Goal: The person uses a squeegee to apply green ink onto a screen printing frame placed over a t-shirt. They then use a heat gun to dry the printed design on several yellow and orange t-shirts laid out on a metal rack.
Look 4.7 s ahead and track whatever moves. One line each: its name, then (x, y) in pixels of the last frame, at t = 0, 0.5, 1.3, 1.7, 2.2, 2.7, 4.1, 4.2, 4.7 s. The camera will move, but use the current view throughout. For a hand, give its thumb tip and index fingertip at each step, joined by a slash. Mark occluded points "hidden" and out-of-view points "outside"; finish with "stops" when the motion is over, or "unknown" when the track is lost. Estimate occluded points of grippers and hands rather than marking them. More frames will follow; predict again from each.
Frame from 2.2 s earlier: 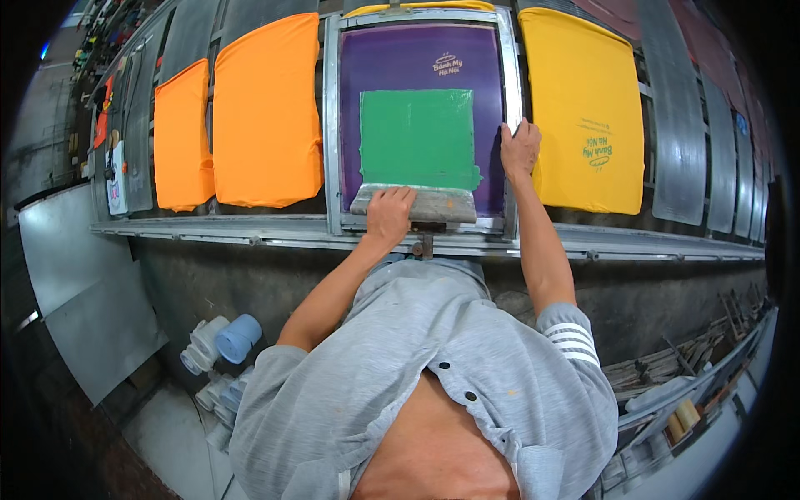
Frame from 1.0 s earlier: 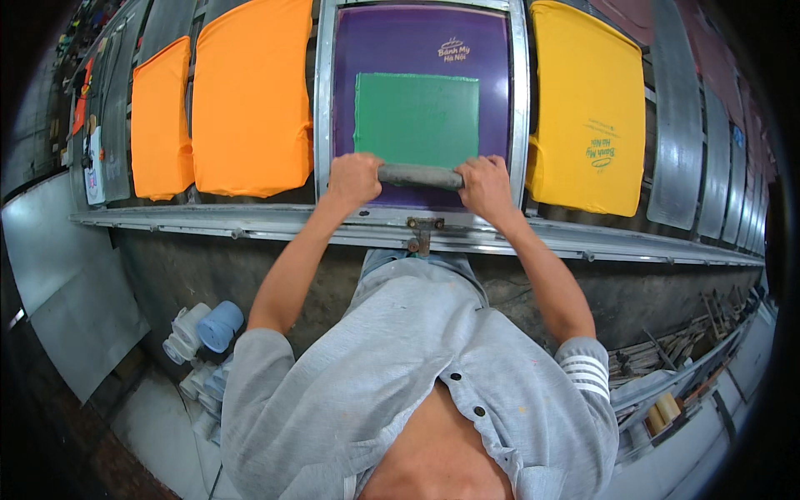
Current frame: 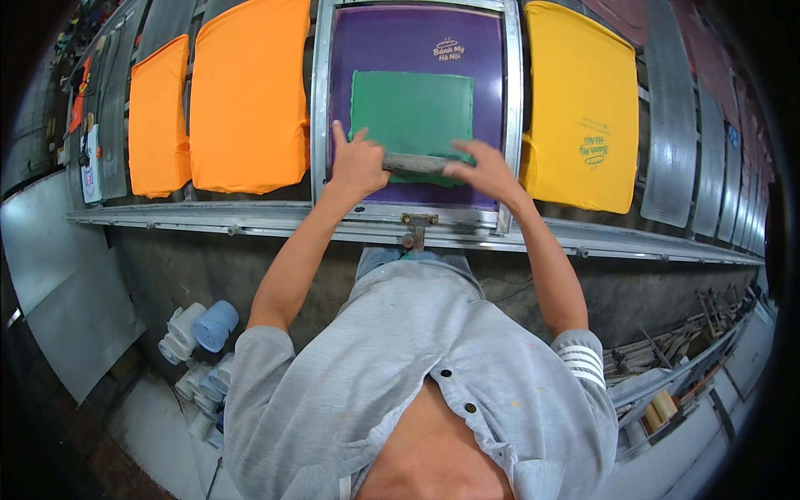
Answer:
squeegee: (412, 164) (414, 120) (411, 185) (294, 175) (241, 175) (241, 182) (248, 97) (249, 100) (242, 176)
purple screen printing frame: (418, 106) (421, 105) (421, 103) (302, 105) (247, 110) (248, 117) (240, 119) stops
left hand: (371, 165)/(382, 150) (391, 123)/(397, 117) (397, 192)/(406, 173) (280, 187)/(287, 168) (226, 184)/(234, 168) (233, 189)/(239, 176) (217, 106)/(224, 102) (218, 108)/(225, 104) (216, 184)/(222, 172)
right hand: (449, 169)/(458, 148) (507, 143)/(527, 131) (517, 138)/(534, 128) (394, 121)/(407, 117) (326, 125)/(345, 109) (328, 125)/(348, 113) (279, 102)/(277, 92) (280, 104)/(277, 94) (264, 179)/(270, 159)

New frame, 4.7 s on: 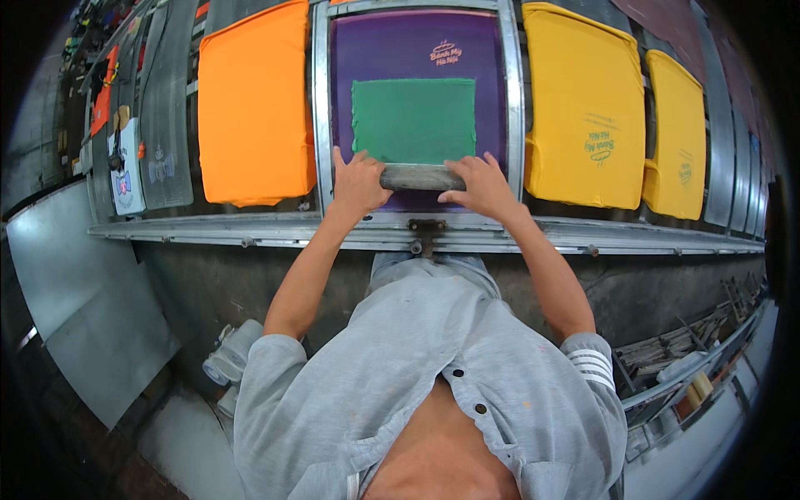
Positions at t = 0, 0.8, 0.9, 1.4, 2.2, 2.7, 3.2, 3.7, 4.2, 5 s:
squeegee: (419, 177) (418, 82) (421, 100) (417, 185) (272, 180) (271, 178) (285, 148) (288, 154) (286, 127) (284, 179)
purple screen printing frame: (419, 110) (423, 110) (426, 112) (417, 114) (267, 115) (267, 123) (261, 127) stops
left hand: (374, 185)/(382, 171) (400, 85)/(414, 75) (404, 103)/(417, 89) (397, 200)/(407, 180) (243, 194)/(253, 178) (241, 194)/(252, 179) (243, 152)/(252, 144) (238, 161)/(243, 153) (233, 138)/(244, 129) (247, 188)/(252, 176)
right hand: (454, 184)/(458, 162) (513, 147)/(532, 134) (515, 146)/(534, 133) (514, 139)/(530, 128) (333, 136)/(350, 120) (329, 138)/(346, 127) (286, 147)/(287, 144) (289, 155)/(285, 151) (288, 130)/(286, 124) (290, 169)/(307, 147)

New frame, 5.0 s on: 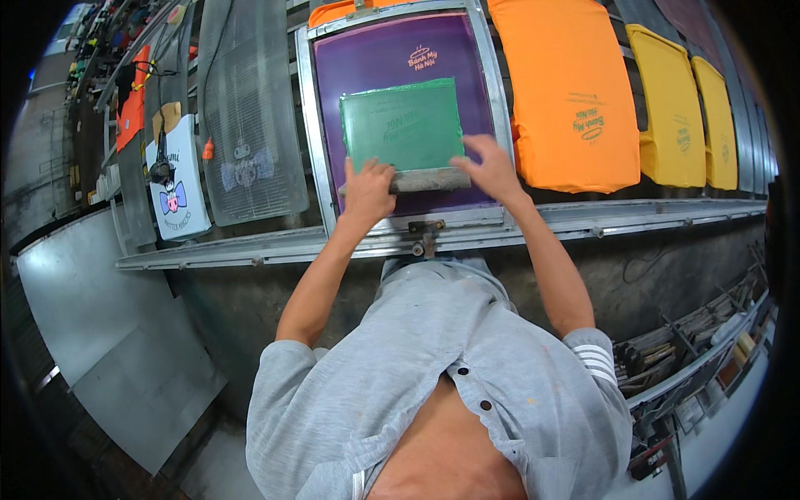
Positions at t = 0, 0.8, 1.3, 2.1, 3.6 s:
squeegee: (408, 182) (396, 115) (406, 203) (410, 197) (422, 206)
left hand: (385, 190)/(393, 175) (387, 126)/(398, 111) (392, 198)/(403, 180) (386, 195)/(385, 174) (213, 266)/(215, 263)
right hand: (457, 164)/(470, 140) (507, 156)/(522, 137) (503, 139)/(507, 128) (490, 138)/(487, 123) (476, 148)/(486, 142)

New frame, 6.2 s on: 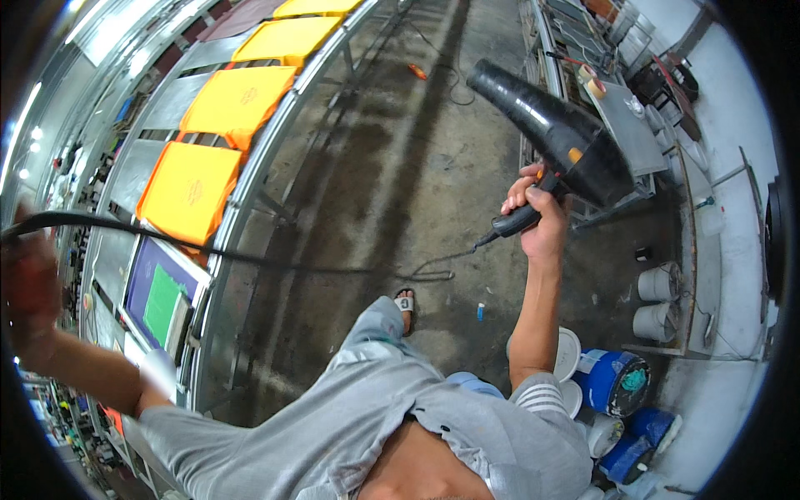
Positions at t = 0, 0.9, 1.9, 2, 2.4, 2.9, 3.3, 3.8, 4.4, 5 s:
black hair dryer (heat gun) with cord: (556, 137) (502, 55) (472, 44) (472, 47) (469, 51) (468, 51) (467, 50) (466, 46) (466, 29) outside
right hand: (529, 188)/(523, 173) (512, 99)/(515, 94) (484, 70)/(487, 71) (483, 69)/(486, 71) (485, 73)/(487, 75) (483, 69)/(485, 72) (481, 69)/(484, 71) (481, 66)/(484, 68) (475, 49)/(479, 52) outside

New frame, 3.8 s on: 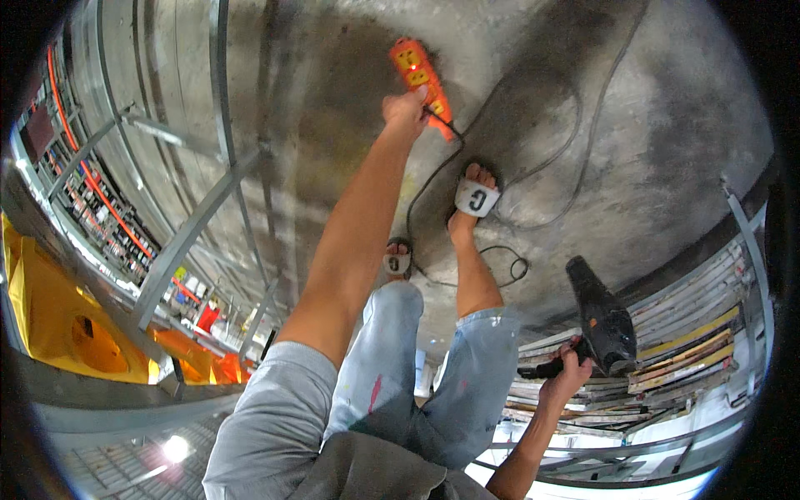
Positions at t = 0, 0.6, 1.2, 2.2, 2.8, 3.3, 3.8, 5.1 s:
black hair dryer (heat gun) with cord: (604, 320) (575, 379) outside (47, 394) (60, 385) (48, 380) (30, 354) (36, 346)
left hand: (423, 84)/(415, 92) (438, 309)/(427, 299) (107, 367)/(99, 350) (108, 306)/(104, 297) (121, 306)/(115, 296) (106, 303)/(102, 293) (96, 302)/(94, 292) (99, 310)/(98, 301)
right hand: (567, 345)/(576, 337) (538, 404)/(545, 397) outside (77, 437)/(59, 411) (79, 417)/(62, 399) (73, 410)/(66, 398) (47, 388)/(45, 380) (52, 379)/(51, 370)

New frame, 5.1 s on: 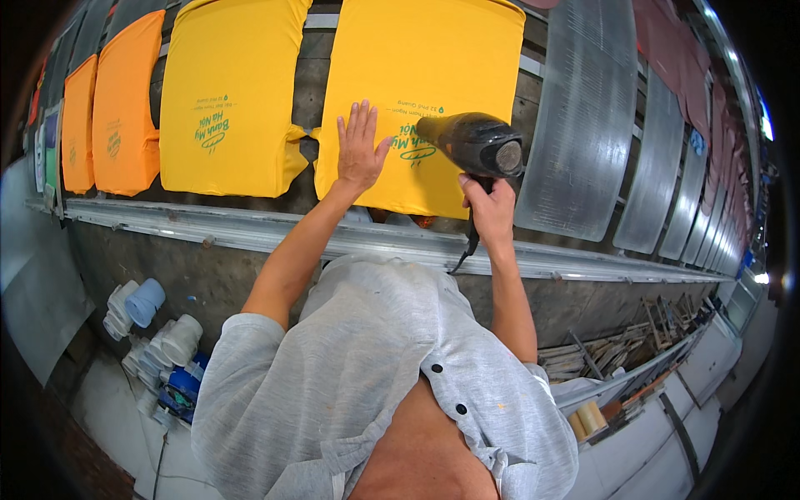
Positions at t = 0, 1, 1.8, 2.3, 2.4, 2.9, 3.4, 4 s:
black hair dryer (heat gun) with cord: (476, 144) (487, 172) (448, 182) (446, 163) (441, 165) (472, 194) (491, 153) (477, 119)
left hand: (390, 141)/(372, 109) (380, 186)/(370, 154) (378, 188)/(371, 154) (379, 189)/(369, 153) (379, 190)/(370, 153) (387, 182)/(383, 144) (391, 152)/(384, 114) (384, 136)/(371, 100)
right hand: (465, 181)/(465, 181) (469, 202)/(473, 205) (429, 212)/(435, 215) (424, 194)/(428, 196) (422, 198)/(426, 200) (450, 221)/(452, 225) (468, 181)/(472, 182) (455, 150)/(458, 151)

